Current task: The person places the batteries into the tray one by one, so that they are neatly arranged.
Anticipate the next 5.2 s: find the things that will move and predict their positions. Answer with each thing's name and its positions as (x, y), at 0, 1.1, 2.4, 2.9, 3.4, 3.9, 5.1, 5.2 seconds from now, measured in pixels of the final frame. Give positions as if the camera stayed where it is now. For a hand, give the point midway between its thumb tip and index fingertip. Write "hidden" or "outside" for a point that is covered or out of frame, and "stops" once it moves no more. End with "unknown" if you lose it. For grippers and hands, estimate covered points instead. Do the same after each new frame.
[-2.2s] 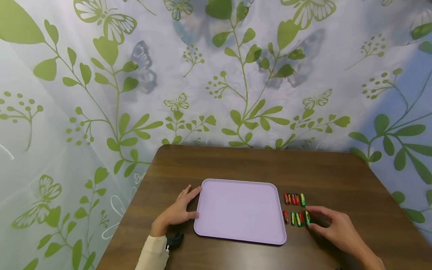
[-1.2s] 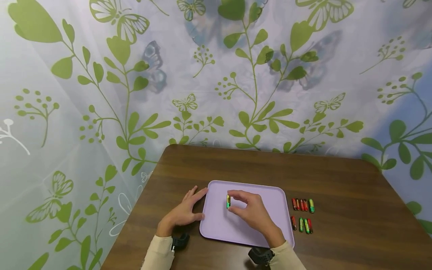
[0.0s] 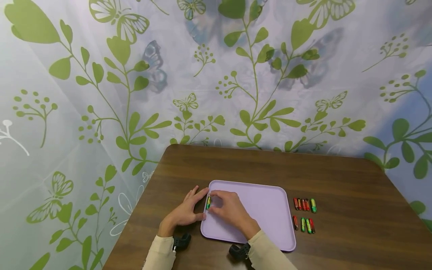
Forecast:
red battery: (313, 225) hidden (312, 225) (312, 221) (291, 208) (262, 195) (216, 201) (214, 202)
right hand: (213, 202) (280, 209) (314, 226) (315, 224) (293, 209) (266, 196) (217, 202) (217, 203)

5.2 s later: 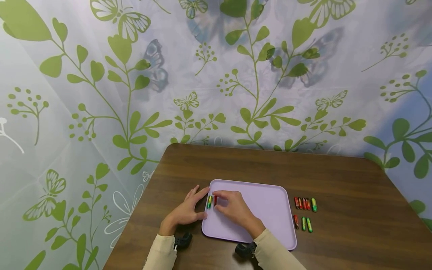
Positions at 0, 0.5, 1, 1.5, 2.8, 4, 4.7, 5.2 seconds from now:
slim green battery: (309, 225) (309, 225) (309, 225) (309, 225) (309, 225) (308, 214) (273, 192) (243, 189)
right hand: (217, 201) (213, 203) (219, 202) (240, 201) (311, 224) (310, 216) (275, 194) (246, 190)

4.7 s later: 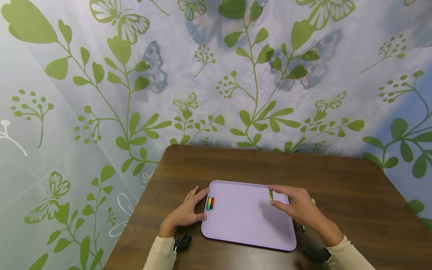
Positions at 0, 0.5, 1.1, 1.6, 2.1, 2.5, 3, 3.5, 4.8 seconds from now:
slim green battery: (271, 196) (241, 192) (220, 200) (215, 203) stops
right hand: (273, 197) (243, 193) (221, 200) (214, 204) (216, 205) (229, 207) (255, 211) (283, 217) (306, 226)

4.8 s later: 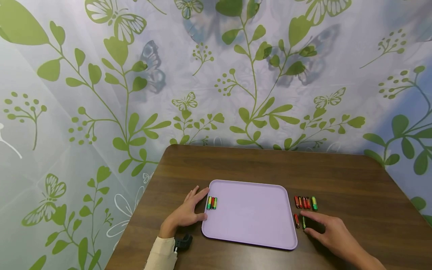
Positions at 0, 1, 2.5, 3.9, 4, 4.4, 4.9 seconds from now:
slim green battery: (304, 222) (264, 195) (219, 201) stops
right hand: (307, 223) (267, 196) (220, 203) (282, 210) (287, 212) (299, 216) (299, 218)

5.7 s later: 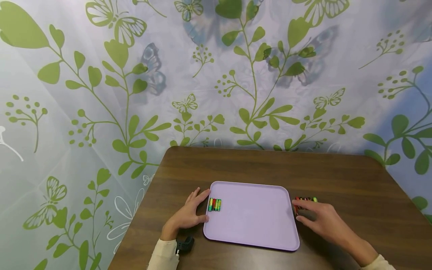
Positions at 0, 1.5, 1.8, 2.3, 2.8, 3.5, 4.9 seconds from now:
red and black battery: (296, 211) (228, 203) (224, 203) stops
right hand: (299, 212) (231, 205) (226, 205) (223, 206) (231, 205) (280, 205) (318, 203)

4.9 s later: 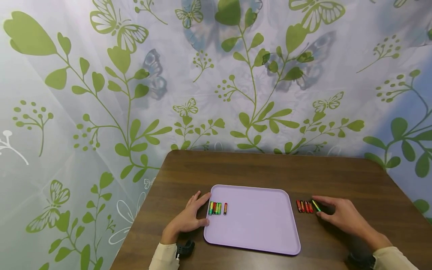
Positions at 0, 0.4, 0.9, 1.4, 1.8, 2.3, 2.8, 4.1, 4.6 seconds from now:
green and yellow battery: (316, 206) (317, 206) (317, 206) (289, 199) (255, 201) (231, 205) (226, 208) stops
right hand: (319, 207) (320, 206) (319, 207) (291, 200) (258, 202) (233, 206) (226, 209) (263, 200) (283, 212)

